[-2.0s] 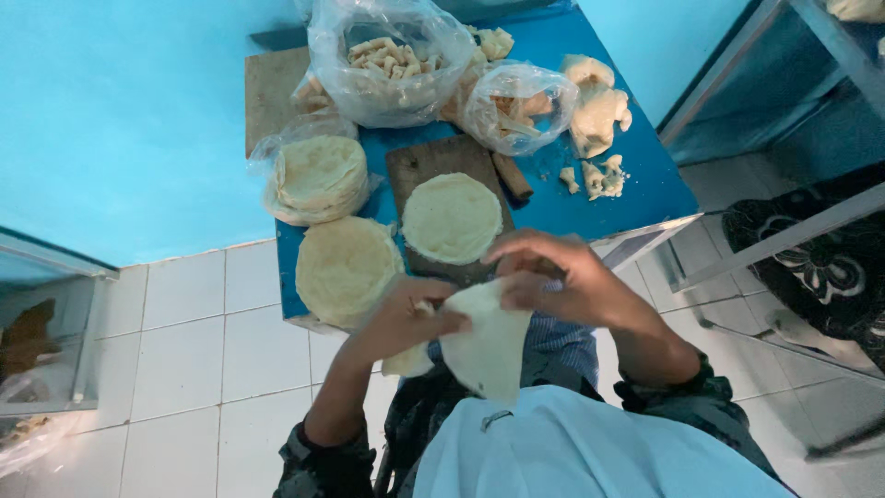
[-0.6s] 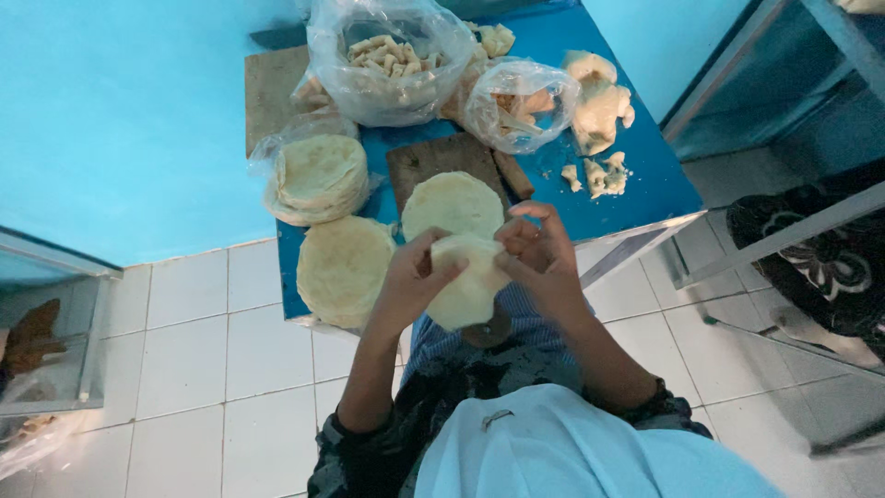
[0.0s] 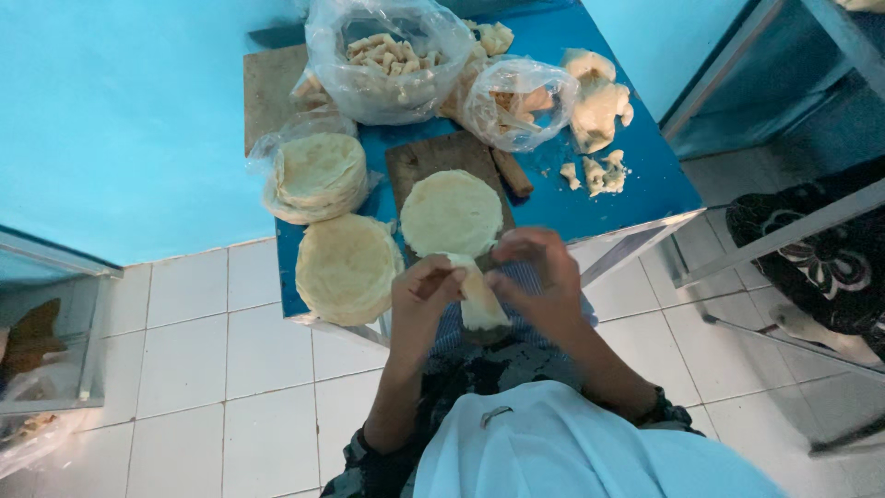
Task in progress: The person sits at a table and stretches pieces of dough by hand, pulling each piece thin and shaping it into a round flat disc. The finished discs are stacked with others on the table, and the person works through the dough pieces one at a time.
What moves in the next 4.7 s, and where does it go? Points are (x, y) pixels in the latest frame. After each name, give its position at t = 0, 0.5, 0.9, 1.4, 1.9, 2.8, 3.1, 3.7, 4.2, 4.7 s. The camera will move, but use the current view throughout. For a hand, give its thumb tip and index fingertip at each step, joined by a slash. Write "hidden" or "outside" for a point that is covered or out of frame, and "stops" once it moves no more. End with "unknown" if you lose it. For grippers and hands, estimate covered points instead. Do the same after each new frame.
thin round dough sheet: (477, 293) (466, 269) (473, 265) (491, 291) (488, 297) (475, 292) (474, 288) (469, 268) (464, 280) (463, 291)
left hand: (461, 278)/(458, 276) (475, 284)/(475, 273) (489, 286)/(483, 278) (492, 297)/(481, 279) (479, 296)/(468, 276) (461, 282)/(454, 272) (432, 277)/(428, 273) (413, 268)/(413, 256) (425, 269)/(423, 249) (461, 291)/(430, 268)
right hand: (492, 275)/(511, 235) (490, 295)/(516, 263) (504, 291)/(520, 244) (514, 280)/(533, 249) (501, 299)/(511, 239) (506, 288)/(518, 240) (511, 273)/(529, 234) (533, 263)/(546, 236) (504, 280)/(507, 230) (505, 283)/(520, 254)

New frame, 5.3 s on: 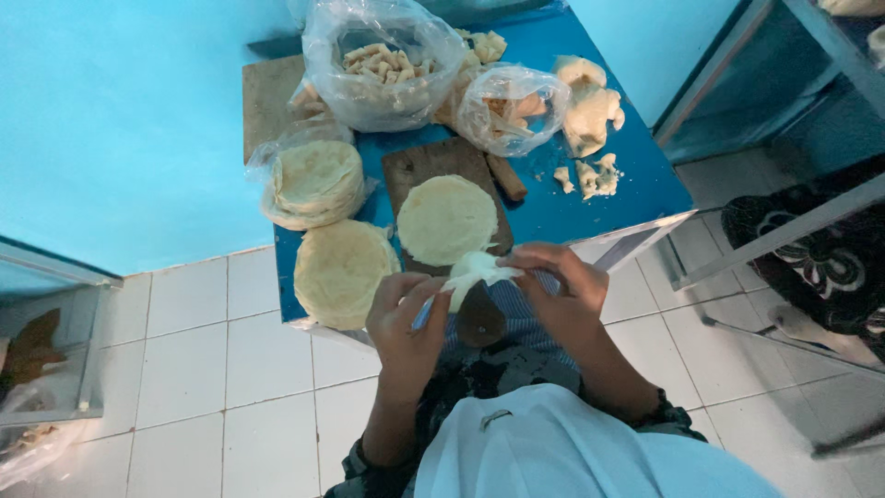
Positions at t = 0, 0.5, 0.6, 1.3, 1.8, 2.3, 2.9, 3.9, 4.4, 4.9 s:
thin round dough sheet: (477, 274) (465, 294) (467, 293) (477, 297) (476, 285) (468, 285) (493, 339) (448, 222) (444, 207) (444, 207)
thin round dough sheet: hidden hidden hidden hidden hidden hidden (441, 320) (436, 286) (434, 269) (454, 254)
left hand: (447, 290)/(440, 285) (434, 281)/(438, 287) (444, 282)/(445, 288) (458, 281)/(455, 283) (453, 278)/(448, 273) (436, 277)/(425, 277) (476, 343)/(458, 322) (432, 256)/(423, 236) (458, 248)/(451, 225) (452, 261)/(439, 245)
right hand: (511, 271)/(520, 248) (495, 284)/(500, 241) (480, 304)/(490, 246) (492, 288)/(500, 249) (509, 271)/(523, 233) (499, 277)/(514, 229) (505, 327)/(488, 277) (498, 251)/(477, 231) (458, 272)/(469, 209) (483, 246)/(487, 201)

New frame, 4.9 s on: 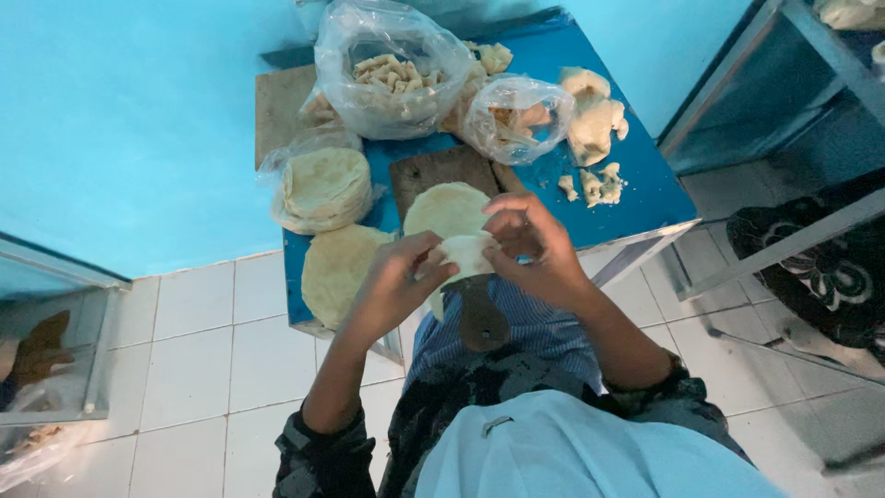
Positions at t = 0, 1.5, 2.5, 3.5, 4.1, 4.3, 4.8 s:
thin round dough sheet: (459, 260) (452, 217) stops
thin round dough sheet: hidden (367, 262) (439, 271) (420, 272) (448, 325) (441, 313) (442, 320)
left hand: (457, 267)/(444, 251) (361, 261)/(355, 261) (429, 269)/(429, 268) (359, 279)/(371, 274) (451, 304)/(436, 294) (415, 297)/(420, 289) (439, 304)/(426, 299)
right hand: (488, 253)/(492, 209) (455, 257)/(447, 224) (465, 265)/(477, 224) (452, 275)/(458, 229) (447, 305)/(446, 253) (456, 283)/(463, 234) (448, 301)/(454, 250)

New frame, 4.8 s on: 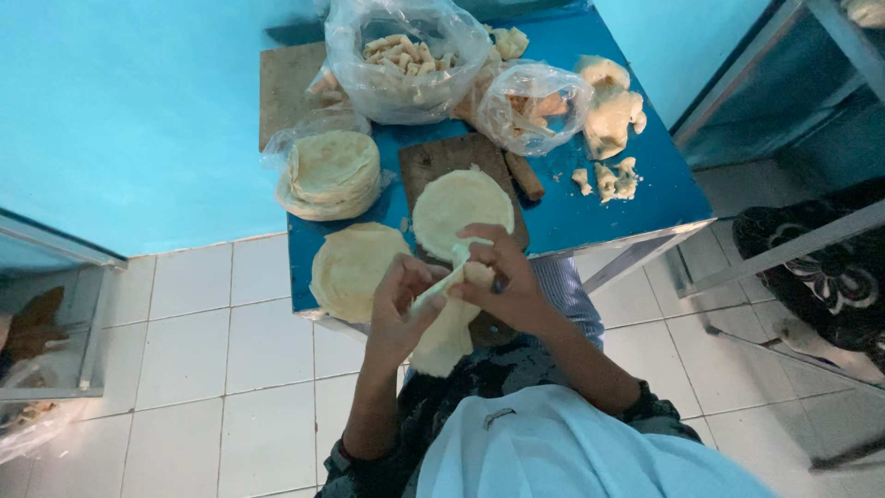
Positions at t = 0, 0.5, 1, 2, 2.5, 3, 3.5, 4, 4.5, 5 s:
thin round dough sheet: (448, 311) (439, 283) (498, 254) (499, 309) (479, 232) (464, 215) (468, 208) stops
layered round dough sheets: hidden hidden (340, 280) (358, 265) (358, 265) (358, 265) (360, 256) (377, 248) (435, 253) (437, 259)
left hand: (444, 296)/(431, 289) (384, 287)/(385, 292) (284, 261)/(312, 239) (486, 297)/(490, 269) (438, 213)/(428, 206) (422, 187)/(412, 172) (391, 258)/(378, 259) (370, 239)/(367, 244) (431, 260)/(426, 255) (426, 260)/(424, 260)
right hand: (453, 292)/(462, 240) (477, 265)/(485, 224) (525, 236)/(541, 206) (510, 294)/(502, 256) (497, 201)/(495, 159) (485, 182)/(488, 138) (501, 210)/(506, 181) (449, 260)/(451, 226) (451, 266)/(463, 225) (449, 269)/(463, 220)

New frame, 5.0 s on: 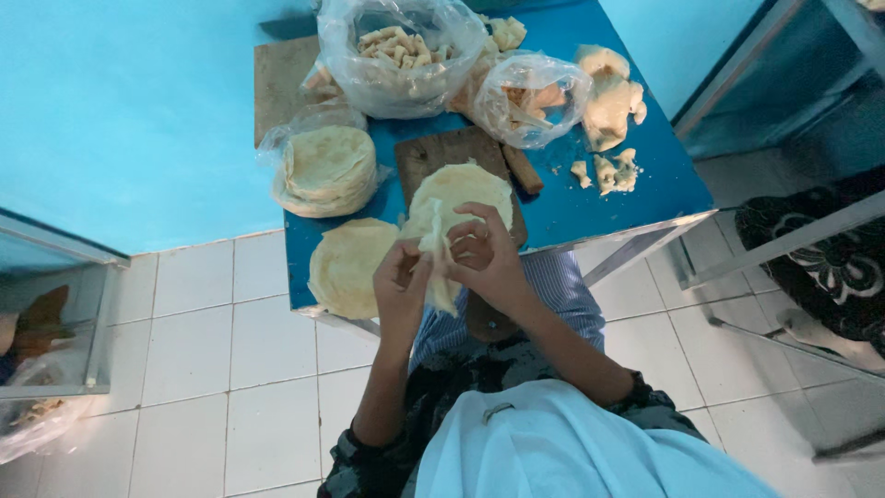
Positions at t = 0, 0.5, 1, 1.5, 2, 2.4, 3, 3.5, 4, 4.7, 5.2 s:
layered round dough sheets: (436, 255) (434, 270) (406, 247) (345, 256) stops
thin round dough sheet: hidden hidden hidden (558, 242) (483, 267) (481, 276) (494, 277) (499, 281) (497, 279) (507, 276) (480, 283)
left hand: (425, 255)/(423, 255) (430, 264)/(429, 254) (338, 256)/(341, 236) (308, 238)/(284, 243) (462, 255)/(466, 254) (465, 269)/(463, 268) (488, 289)/(479, 286) (498, 295)/(495, 289) (502, 295)/(478, 295) (492, 284)/(473, 265) (468, 283)/(459, 259)
right hand: (449, 264)/(462, 215) (450, 267)/(463, 230) (496, 226)/(514, 190) (573, 205)/(614, 175) (488, 244)/(491, 203) (487, 280)/(506, 224) (514, 278)/(532, 229) (507, 299)/(519, 251) (514, 285)/(526, 251) (534, 265)/(555, 228) (522, 286)/(550, 230)

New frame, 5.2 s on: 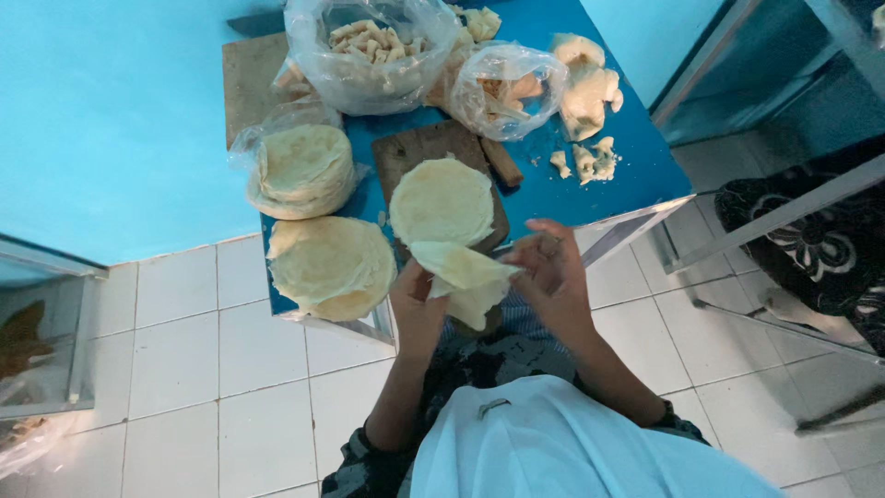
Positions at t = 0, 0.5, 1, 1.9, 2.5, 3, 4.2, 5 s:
thin round dough sheet: (466, 278) (482, 287) (461, 268) (507, 296) (434, 151) (443, 205) stops
thin round dough sheet: hidden hidden hidden (320, 258) (320, 258) (320, 258) (329, 255) (408, 285)
left hand: (455, 279)/(444, 255) (458, 268)/(449, 265) (377, 252)/(378, 257) (452, 294)/(425, 235) (421, 198)/(420, 190) (416, 247)/(416, 230) (273, 228)/(270, 226) (398, 258)/(392, 241)
right hand: (508, 279)/(533, 221) (506, 264)/(521, 220) (528, 253)/(541, 213) (506, 273)/(501, 209) (485, 183)/(472, 137) (503, 235)/(468, 212) (481, 235)/(463, 223) (435, 297)/(415, 213)

